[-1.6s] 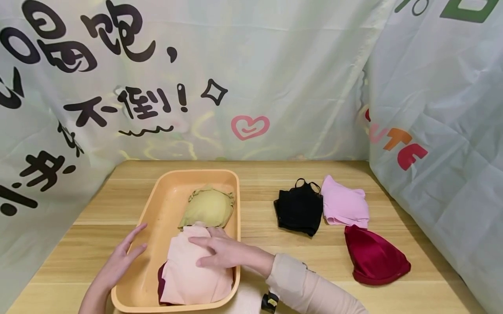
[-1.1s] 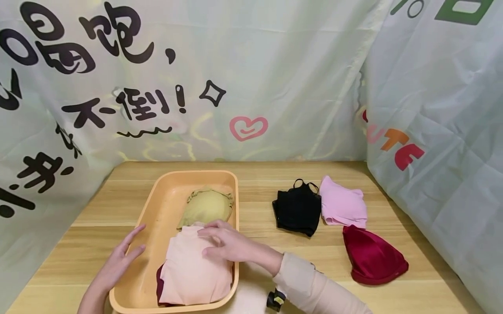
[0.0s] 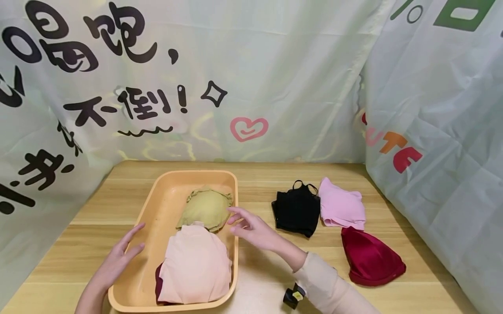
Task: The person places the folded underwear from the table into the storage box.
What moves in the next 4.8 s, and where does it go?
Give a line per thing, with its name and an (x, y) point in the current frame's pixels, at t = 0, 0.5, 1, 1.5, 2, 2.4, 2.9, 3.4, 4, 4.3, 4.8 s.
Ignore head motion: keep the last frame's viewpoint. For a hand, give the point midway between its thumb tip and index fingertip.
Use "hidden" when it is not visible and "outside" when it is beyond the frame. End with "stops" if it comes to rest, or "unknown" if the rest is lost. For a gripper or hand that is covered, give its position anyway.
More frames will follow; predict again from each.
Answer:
right hand: (231, 219) (247, 214) (261, 208) (281, 200) (289, 201) (297, 202) (304, 200) (301, 201) (306, 203) (306, 202) (302, 199)

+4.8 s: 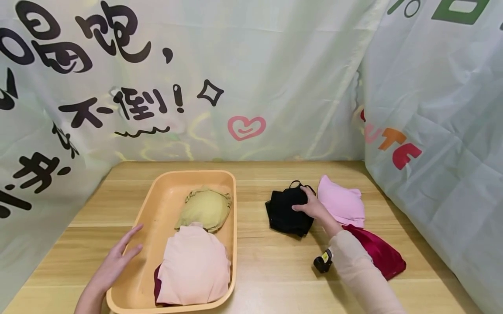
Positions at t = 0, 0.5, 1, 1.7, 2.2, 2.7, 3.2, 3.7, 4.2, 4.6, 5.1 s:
folded black bra: (289, 211) (290, 206) (289, 202) (284, 196) (280, 197) (276, 195) (267, 187) (251, 181) (228, 185) (216, 189) (209, 196)
right hand: (301, 197) (301, 190) (301, 187) (298, 182) (295, 182) (292, 180) (285, 172) (270, 166) (246, 169) (232, 174) (222, 182)

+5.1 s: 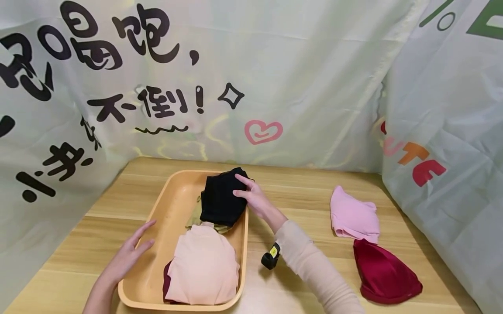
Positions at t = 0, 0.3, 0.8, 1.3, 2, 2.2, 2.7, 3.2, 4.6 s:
folded black bra: (224, 197) (221, 198) (219, 200) (216, 205) stops
right hand: (237, 184) (234, 184) (229, 186) (224, 192) (227, 198) (227, 198) (233, 197) (243, 197) (282, 200)

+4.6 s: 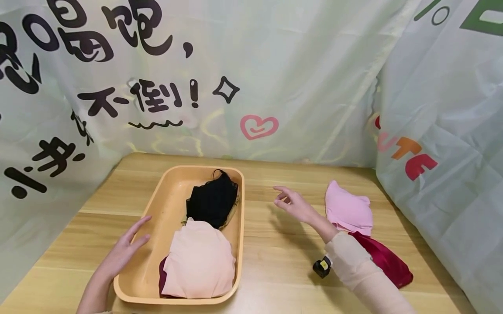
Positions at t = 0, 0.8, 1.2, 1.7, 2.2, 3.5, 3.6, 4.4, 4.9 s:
folded lilac-pink bra: (348, 209) (348, 209) (348, 209) (348, 209) (348, 209) (347, 210) (347, 210) (340, 204) (335, 201)
right hand: (278, 195) (303, 194) (315, 190) (330, 188) (341, 187) (367, 202) (366, 203) (361, 196) (355, 188)

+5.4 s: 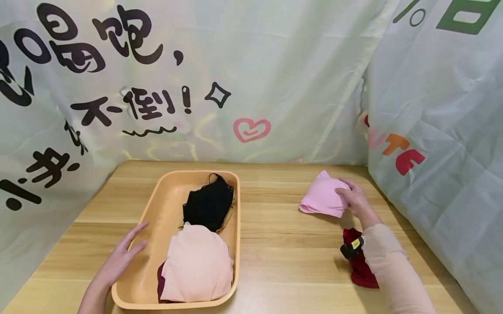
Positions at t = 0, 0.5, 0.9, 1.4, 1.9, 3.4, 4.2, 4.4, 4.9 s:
folded lilac-pink bra: (325, 195) (314, 188) (306, 187) (296, 187) (288, 188) (259, 188) (232, 192) (226, 193) (211, 196)
right hand: (343, 184) (334, 177) (326, 176) (314, 175) (306, 176) (279, 175) (250, 178) (242, 178) (224, 182)

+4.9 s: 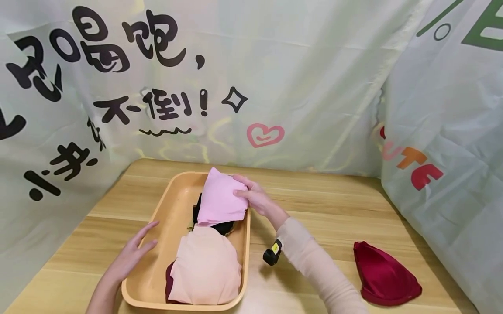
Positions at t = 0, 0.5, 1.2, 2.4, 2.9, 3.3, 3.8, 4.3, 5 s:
right hand: (236, 185) (234, 189) (243, 195) (285, 209) (308, 213) (317, 218) (337, 225) (352, 231) (379, 235)

